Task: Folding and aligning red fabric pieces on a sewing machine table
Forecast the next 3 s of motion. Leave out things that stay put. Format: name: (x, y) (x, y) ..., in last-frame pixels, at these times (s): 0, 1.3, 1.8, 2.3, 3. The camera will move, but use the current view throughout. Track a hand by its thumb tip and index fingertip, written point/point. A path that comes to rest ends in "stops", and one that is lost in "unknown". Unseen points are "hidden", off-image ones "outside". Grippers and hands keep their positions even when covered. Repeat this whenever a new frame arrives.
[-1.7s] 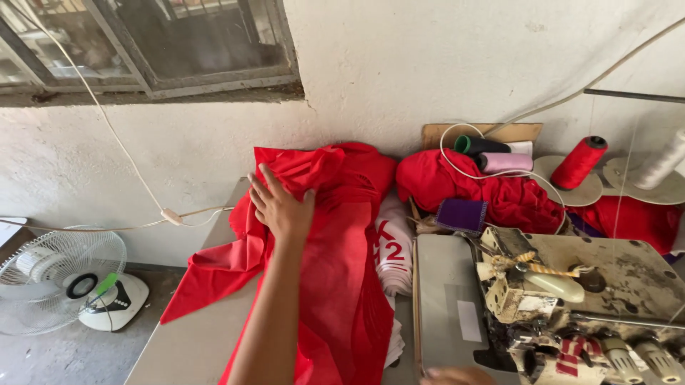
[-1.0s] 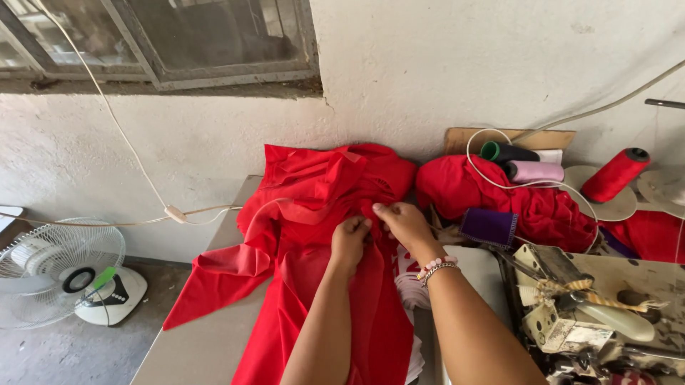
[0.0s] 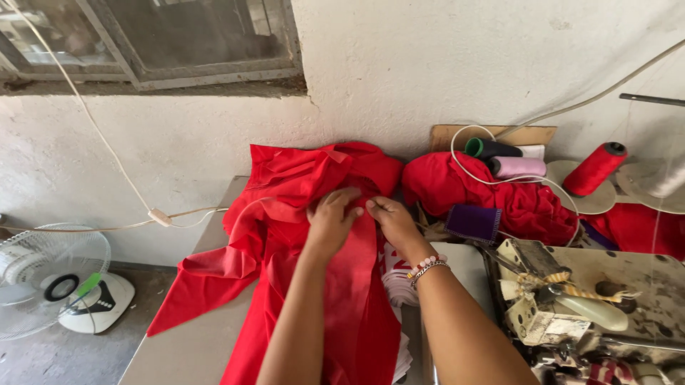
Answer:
red fabric panel: (340, 299) (258, 364) outside outside outside
left hand: (362, 208)/(357, 193) outside unknown
right hand: (367, 202)/(361, 209) (333, 233)/(347, 206) outside unknown

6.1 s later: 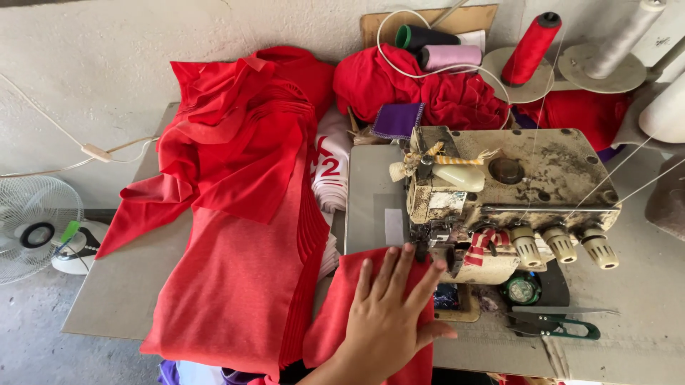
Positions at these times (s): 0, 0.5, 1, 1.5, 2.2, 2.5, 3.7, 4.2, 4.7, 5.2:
red fabric panel: (348, 315) (404, 332) (399, 322) (381, 289) (375, 283) (377, 289) (380, 290) (382, 288) (380, 283) (381, 280)
stack of red fabric panels: (246, 257) (246, 257) (246, 257) (246, 257) (222, 254) (232, 258) stops
left hand: (458, 334)/(441, 261) (409, 290)/(401, 248) (403, 247)/(398, 206) (396, 200)/(391, 166) (292, 208)/(256, 184) (388, 384)/(388, 374) (370, 373)/(364, 373) outside (367, 377)/(388, 376) (354, 356)/(381, 349)

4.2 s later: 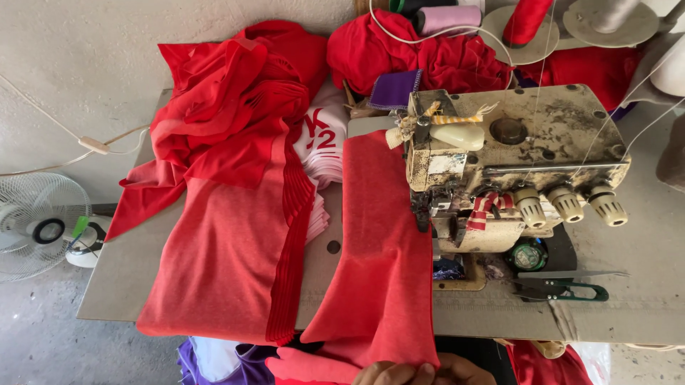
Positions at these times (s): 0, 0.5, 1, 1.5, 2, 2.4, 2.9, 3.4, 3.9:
red fabric panel: (385, 262) (383, 257) (383, 253) (371, 226) (366, 192) (366, 262) (446, 324) (363, 335) (424, 344)
left hand: (440, 372)/(430, 366) (373, 348)/(394, 346) (359, 328)/(385, 320) (355, 280)/(381, 263) (336, 219)/(355, 193) (379, 316)/(372, 293) (456, 343)/(429, 301) (331, 332)/(337, 327) (376, 321)/(377, 321)
right hand: (435, 383)/(422, 359) (425, 366)/(421, 360) (428, 326)/(426, 324) (424, 279)/(428, 265) (419, 274)/(424, 242) (410, 285)/(397, 281) (477, 331)/(487, 313) (411, 337)/(414, 313) (497, 307)/(479, 300)

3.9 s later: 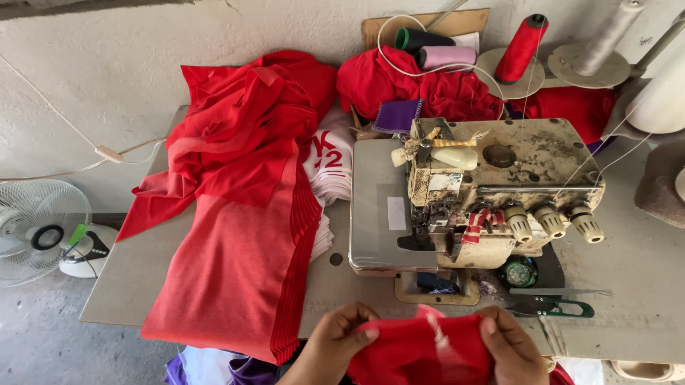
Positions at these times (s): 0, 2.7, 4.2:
red fabric panel: hidden (242, 236) (224, 221)
crumpled red cloth: (214, 144) (197, 143) (182, 148)
left hand: (377, 327)/(379, 327) (246, 141)/(205, 113) (298, 160)/(274, 130)
right hand: (491, 317)/(475, 311) (336, 298)/(331, 279) (324, 129)/(329, 128)

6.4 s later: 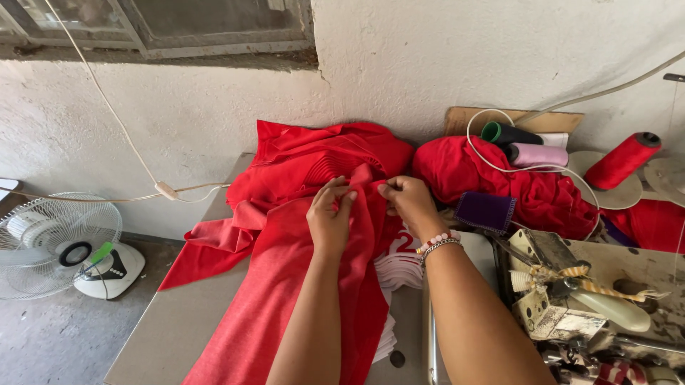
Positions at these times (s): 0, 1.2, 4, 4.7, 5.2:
red fabric panel: (284, 294) (280, 295) outside outside outside
left hand: (356, 192)/(350, 191) (355, 195)/(353, 196) outside/(549, 383) outside/(501, 322) (487, 325)/(479, 267)
right hand: (377, 187)/(380, 186) (367, 187)/(365, 188) unknown

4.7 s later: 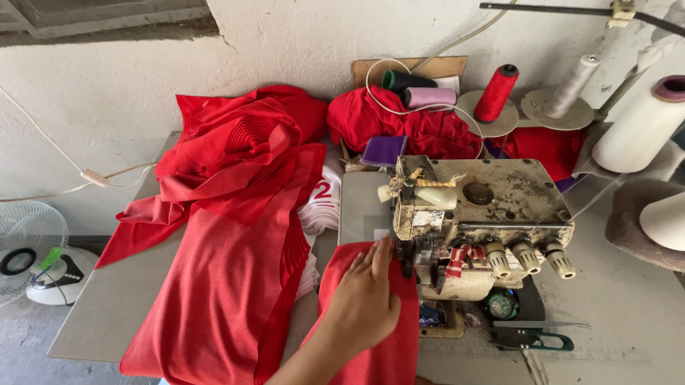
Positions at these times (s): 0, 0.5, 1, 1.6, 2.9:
red fabric panel: (380, 348) (373, 317) (367, 300) (366, 287) (357, 231)
left hand: (392, 292)/(386, 236) (384, 244)/(377, 198) (367, 225)/(369, 185) (358, 380)/(366, 374) (387, 290)/(370, 253)

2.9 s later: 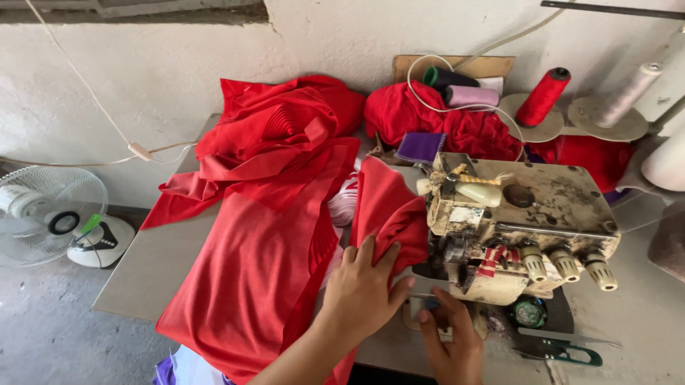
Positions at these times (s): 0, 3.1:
crumpled red cloth: (238, 166) (223, 170)
left hand: (410, 278)/(396, 242) (279, 192)/(275, 192)
right hand: (424, 314)/(435, 287) (383, 369)/(373, 325)

